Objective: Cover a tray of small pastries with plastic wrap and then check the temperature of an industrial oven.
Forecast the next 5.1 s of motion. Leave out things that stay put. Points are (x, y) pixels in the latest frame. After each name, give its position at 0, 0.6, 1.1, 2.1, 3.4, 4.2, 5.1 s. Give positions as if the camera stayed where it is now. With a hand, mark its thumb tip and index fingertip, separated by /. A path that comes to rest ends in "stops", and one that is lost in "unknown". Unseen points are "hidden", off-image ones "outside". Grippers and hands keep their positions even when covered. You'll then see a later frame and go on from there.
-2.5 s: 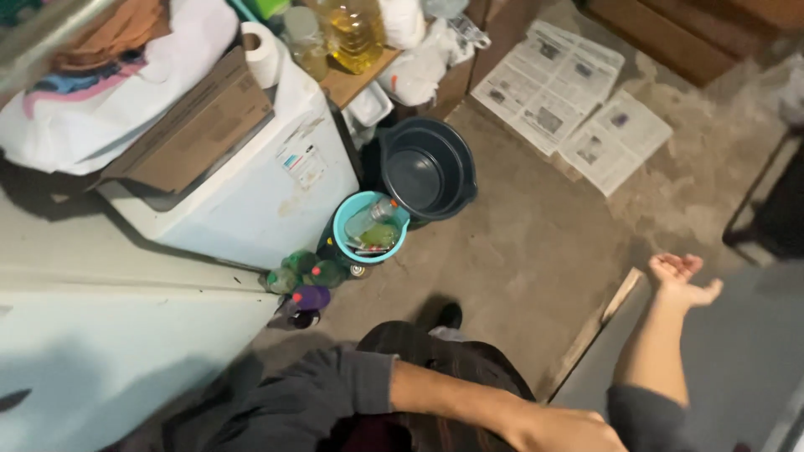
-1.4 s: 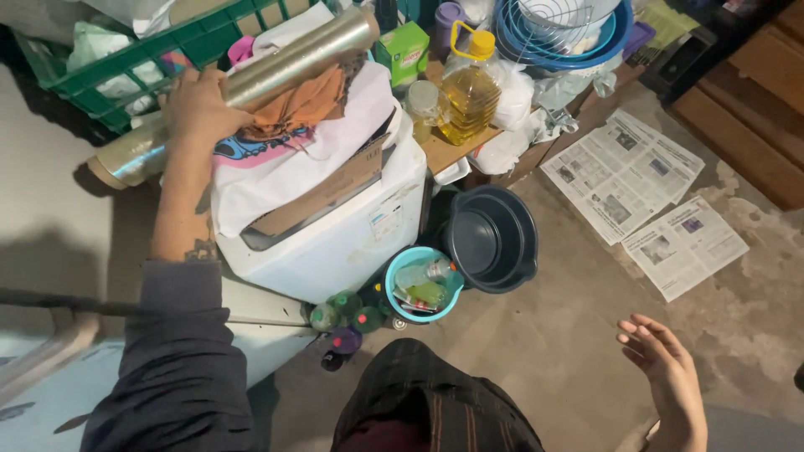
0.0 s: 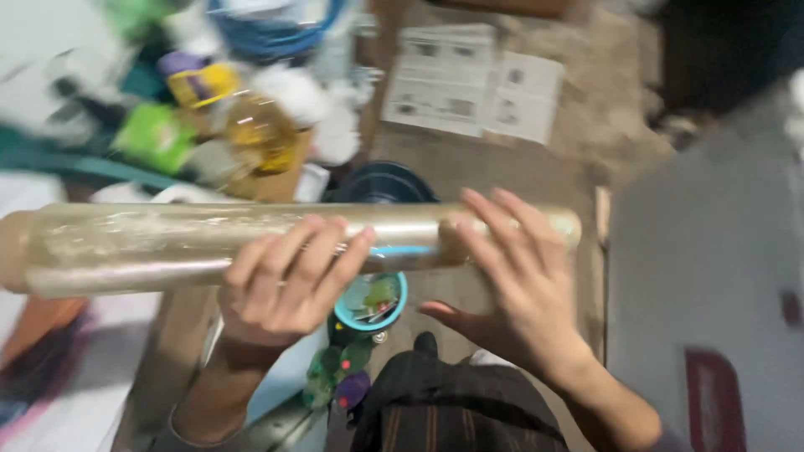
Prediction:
roll of plastic wrap: (286, 244) (680, 289) (793, 408) outside outside outside outside
left hand: (330, 247)/(359, 224) (633, 410)/(650, 373) outside outside outside outside outside
right hand: (436, 297)/(470, 221) outside/(785, 413) outside outside outside outside outside

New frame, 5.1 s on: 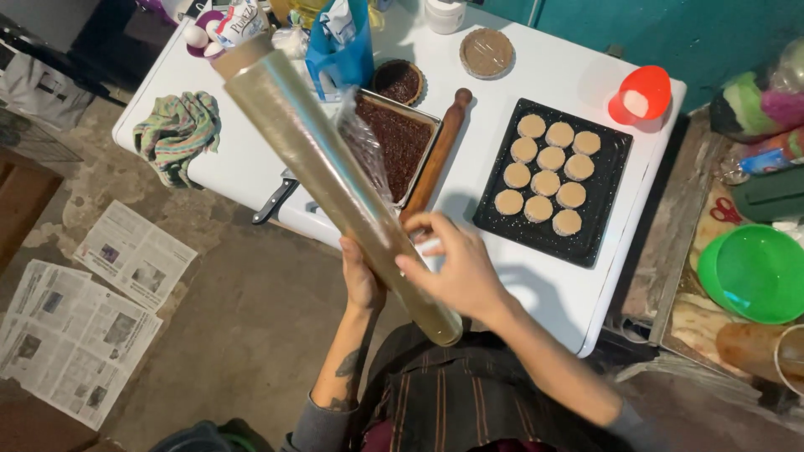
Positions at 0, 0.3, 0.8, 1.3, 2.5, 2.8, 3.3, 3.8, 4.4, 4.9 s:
roll of plastic wrap: (342, 191) (320, 189) (319, 201) (350, 207) (407, 196) (407, 214) (443, 182) (434, 187) (434, 195) (504, 190)
black tray of small pastries: (553, 181) (553, 181) (553, 181) (553, 181) (553, 181) (553, 181) (553, 181) (552, 198) (566, 217) (620, 236)
left hand: (339, 241)/(369, 216) (336, 248)/(347, 211) (345, 262)/(341, 219) (339, 248)/(376, 221) (385, 260)/(442, 233) (413, 283)/(446, 235) (456, 280)/(448, 226) (438, 266)/(425, 209) (440, 269)/(417, 200) (506, 252)/(487, 181)
right hand: (398, 250)/(408, 222) (408, 263)/(411, 238) (425, 258)/(422, 251) (431, 247)/(439, 236) (462, 187)/(467, 198) (527, 206)/(529, 214) (657, 175)/(627, 185) (603, 232)/(605, 232) (614, 249)/(617, 244) (679, 281)/(682, 273)

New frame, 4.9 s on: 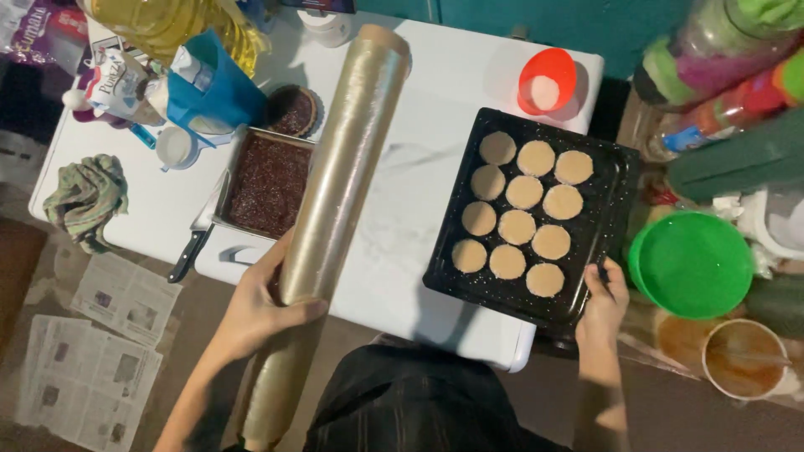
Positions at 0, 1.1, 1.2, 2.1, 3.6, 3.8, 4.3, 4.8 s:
roll of plastic wrap: (320, 236) (375, 194) (367, 194) (360, 185) (368, 188) (376, 196) (418, 194) (452, 197)
black tray of small pastries: (530, 223) (607, 274) (583, 264) (454, 216) (434, 207) stops
left hand: (321, 310)/(307, 225) (371, 243)/(372, 193) (367, 236)/(368, 191) (364, 218)/(356, 176) (355, 207)/(371, 185) (357, 202)/(373, 184) (361, 201)/(367, 175) (367, 213)/(365, 184)
right hand: (591, 267)/(594, 257) (680, 357)/(678, 338) (657, 338)/(655, 321) (510, 240)/(511, 233) (357, 197)/(376, 191) (365, 199)/(381, 188) (398, 202)/(423, 189) (425, 207)/(451, 192)

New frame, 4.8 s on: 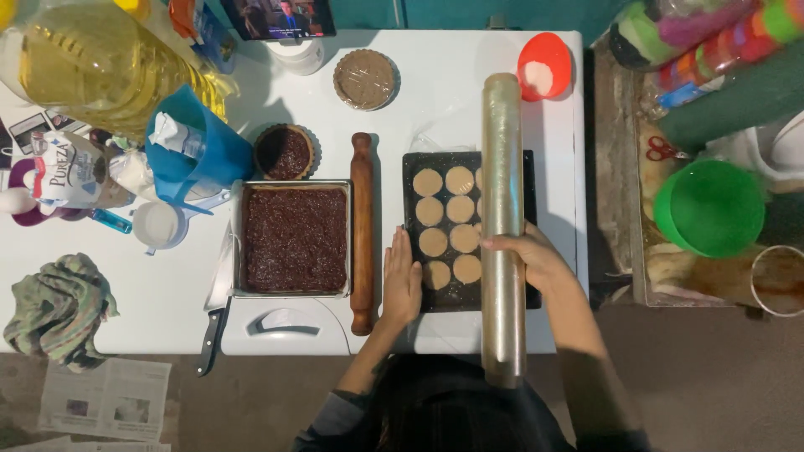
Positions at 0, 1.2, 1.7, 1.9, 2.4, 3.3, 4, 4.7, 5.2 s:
roll of plastic wrap: (502, 229) (560, 232) (585, 231) (586, 235) (591, 238) (597, 243) (590, 213) (569, 245) (569, 245)
left hand: (415, 260)/(402, 230) (422, 263)/(410, 233) (424, 264)/(409, 234) (414, 272)/(395, 247) (393, 278)/(391, 279) (388, 282)/(386, 290) (432, 190)/(437, 172) (459, 133)/(474, 151) (458, 110)/(476, 152)
right hand: (484, 246)/(492, 221) (551, 224)/(540, 225) (559, 235)/(557, 227) (557, 228)/(563, 222) (561, 219)/(584, 229) (557, 227)/(595, 222) (550, 283)/(592, 257) (442, 325)/(445, 316) (429, 324)/(445, 316)

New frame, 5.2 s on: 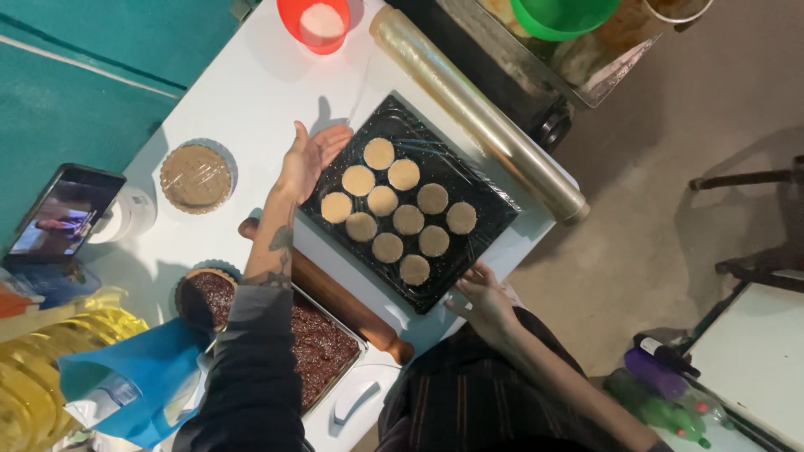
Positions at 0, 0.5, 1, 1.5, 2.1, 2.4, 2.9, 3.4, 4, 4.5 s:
black tray of small pastries: (410, 202) (406, 209) (404, 214) (402, 219) (401, 227) (404, 231) (395, 248) (378, 250) (340, 268) (333, 278)
left hand: (293, 121)/(347, 129) (305, 119)/(349, 140) (293, 132)/(337, 144) (267, 168)/(320, 159) (266, 267)/(266, 230) (287, 288)/(295, 245) (368, 321)/(383, 289) (344, 327)/(363, 291) (293, 347)/(314, 313) (282, 355)/(304, 320)
right hand: (464, 283)/(469, 262) (461, 290)/(476, 256) (456, 294)/(477, 250) (458, 302)/(477, 250) (464, 310)/(476, 253) (472, 316)/(478, 255) (474, 321)/(475, 260) (491, 289)/(484, 258) (527, 206)/(514, 204) (553, 175)/(555, 186)

